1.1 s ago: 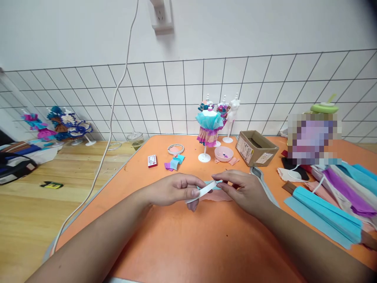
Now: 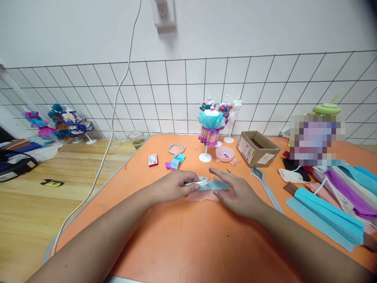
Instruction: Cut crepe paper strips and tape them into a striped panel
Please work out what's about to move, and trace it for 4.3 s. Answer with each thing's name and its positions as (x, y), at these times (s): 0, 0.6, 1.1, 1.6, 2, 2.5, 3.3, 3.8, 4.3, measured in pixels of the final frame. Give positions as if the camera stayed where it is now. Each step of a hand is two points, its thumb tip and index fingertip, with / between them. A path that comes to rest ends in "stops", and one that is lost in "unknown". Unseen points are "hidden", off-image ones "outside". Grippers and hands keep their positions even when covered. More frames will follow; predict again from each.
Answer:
white tape roll: (197, 182) (198, 187) (198, 189) (169, 167) (162, 171) stops
pink crepe paper strip: (206, 196) (206, 196) (206, 196) (206, 196) (206, 196) (218, 198) (215, 197) (203, 199) (203, 198)
light blue crepe paper strip: (212, 186) (212, 186) (212, 186) (212, 186) (212, 186) (209, 184) (211, 175) (205, 175) (205, 175)
left hand: (201, 186)/(196, 191) (206, 193)/(202, 191) (205, 191)/(203, 196) (174, 166)/(168, 170) (198, 195)/(194, 192) (222, 233)/(213, 204) (190, 177)/(187, 180) (187, 188)/(183, 187) (187, 195)/(186, 191)
right hand: (220, 190)/(211, 169) (215, 193)/(212, 194) (214, 192)/(208, 193) (228, 174)/(223, 153) (233, 190)/(219, 160) (233, 182)/(221, 157) (225, 175)/(221, 177) (202, 192)/(201, 193) (195, 189)/(195, 191)

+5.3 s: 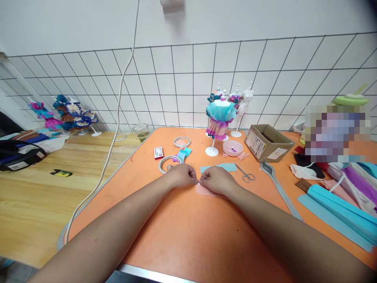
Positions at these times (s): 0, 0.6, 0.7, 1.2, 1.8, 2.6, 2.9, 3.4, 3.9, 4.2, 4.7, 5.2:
pink crepe paper strip: (209, 192) (221, 196) (222, 196) (222, 195) (222, 195) (221, 193) (220, 191) (218, 192) (225, 188) (224, 187) (226, 172) (233, 171)
light blue crepe paper strip: (219, 167) (219, 167) (219, 167) (219, 167) (219, 167) (219, 167) (219, 167) (219, 167) (219, 167) (219, 167) (218, 198) (205, 188)
white tape backing strip: hidden (202, 185) (203, 185) (206, 184) (206, 184) (210, 184) (209, 182) (214, 179) (220, 178) (219, 179) (211, 168) (217, 169)
left hand: (198, 182)/(194, 182) (197, 182)/(193, 182) (197, 182)/(193, 182) (203, 181)/(199, 178) (202, 185)/(198, 180) (206, 185)/(198, 180) (207, 178)/(202, 173) (214, 179)/(210, 181) (217, 179)/(214, 183) (216, 180)/(214, 184) (208, 171)/(204, 173) (212, 174)/(207, 169)
right hand: (203, 182)/(202, 184) (211, 185)/(210, 180) (212, 185)/(212, 181) (212, 185)/(214, 183) (214, 185)/(213, 183) (217, 180)/(220, 180) (215, 183)/(217, 184) (215, 180)/(213, 171) (227, 180)/(225, 168) (227, 180)/(224, 170) (230, 196)/(228, 200) (216, 196)/(213, 193)

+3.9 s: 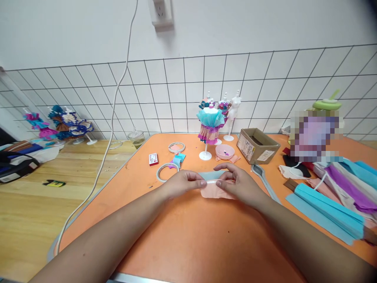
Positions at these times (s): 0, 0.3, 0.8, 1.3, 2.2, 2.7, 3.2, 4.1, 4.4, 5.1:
pink crepe paper strip: (216, 191) (216, 190) (217, 175) (224, 174) (213, 190) (213, 193) stops
light blue crepe paper strip: (213, 175) (213, 175) (205, 200) (194, 192) (209, 179) stops
white tape backing strip: (211, 182) (211, 182) (204, 172) (209, 173) (210, 183) hidden hidden hidden hidden hidden
left hand: (208, 182)/(206, 186) (207, 183)/(206, 188) (200, 175)/(197, 178) (204, 178)/(200, 173) (211, 185)/(209, 188) (211, 188)/(212, 190) (211, 189)/(214, 194) (211, 185)/(212, 189) stops
right hand: (218, 183)/(216, 171) (218, 183)/(216, 173) (222, 199)/(220, 202) (209, 199)/(206, 196) (219, 180)/(214, 175) (215, 185)/(211, 189) (217, 190)/(215, 194) (214, 183)/(211, 186) (214, 183)/(209, 184) (212, 184)/(207, 184)

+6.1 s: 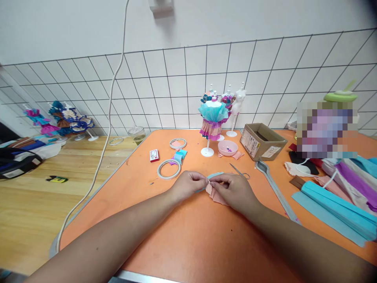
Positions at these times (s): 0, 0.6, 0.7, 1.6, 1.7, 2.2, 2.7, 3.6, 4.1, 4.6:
pink crepe paper strip: (216, 194) (214, 192) (214, 193) (218, 193) (216, 193) (218, 197) (222, 200) (219, 199) (219, 198) (215, 196)

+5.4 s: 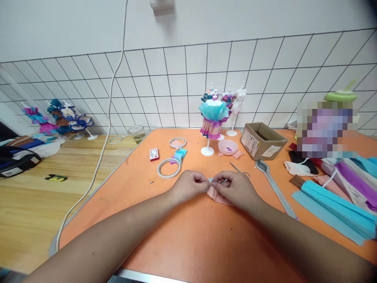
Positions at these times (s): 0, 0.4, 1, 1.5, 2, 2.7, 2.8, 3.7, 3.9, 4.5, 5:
pink crepe paper strip: (217, 196) (216, 197) (219, 199) (216, 200) (220, 196) (220, 197) (219, 194) (220, 175) (219, 175) (218, 178) (218, 182)
left hand: (210, 184)/(209, 189) (209, 187)/(208, 192) (208, 186)/(206, 191) (208, 189)/(208, 194) (211, 183)/(211, 187) (212, 181)/(211, 186) (212, 181)/(211, 185) (205, 174)/(201, 175) (206, 174)/(201, 176) (203, 178)/(200, 178) (201, 186)/(201, 185)
right hand: (216, 184)/(213, 185) (213, 187)/(213, 187) (213, 186)/(213, 186) (215, 188)/(213, 190) (213, 182)/(216, 184) (215, 179)/(213, 179) (215, 179)/(214, 181) (244, 153)/(244, 154) (269, 118)/(268, 119) (264, 130)/(263, 128) (257, 148)/(246, 142)

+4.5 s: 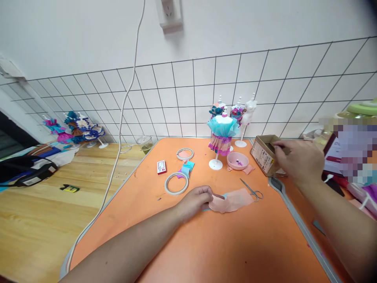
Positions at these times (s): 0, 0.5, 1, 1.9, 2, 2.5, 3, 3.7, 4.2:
white tape roll: (176, 183) (176, 183) (176, 183) (180, 181) (181, 182) (202, 184) (223, 195) (220, 197) (219, 196)
pink crepe paper strip: (231, 201) (231, 206) (227, 204) (212, 198) (210, 201) (228, 206) stops
light blue crepe paper strip: (223, 197) (223, 197) (222, 188) (228, 194) stops
left hand: (215, 200)/(211, 200) (213, 209)/(213, 208) (206, 194)/(207, 196) (189, 189)/(179, 191) (188, 195)/(180, 193) (199, 173)/(208, 177) (231, 218)/(229, 205) (229, 223)/(232, 212) (226, 220)/(232, 208)
right hand: (280, 145)/(278, 143) (273, 167)/(260, 160) (240, 195)/(230, 190) (225, 221)/(214, 201) (224, 220)/(215, 208) (237, 202)/(227, 190) (235, 218)/(233, 197) (242, 207)/(238, 199) (239, 206)/(238, 197)

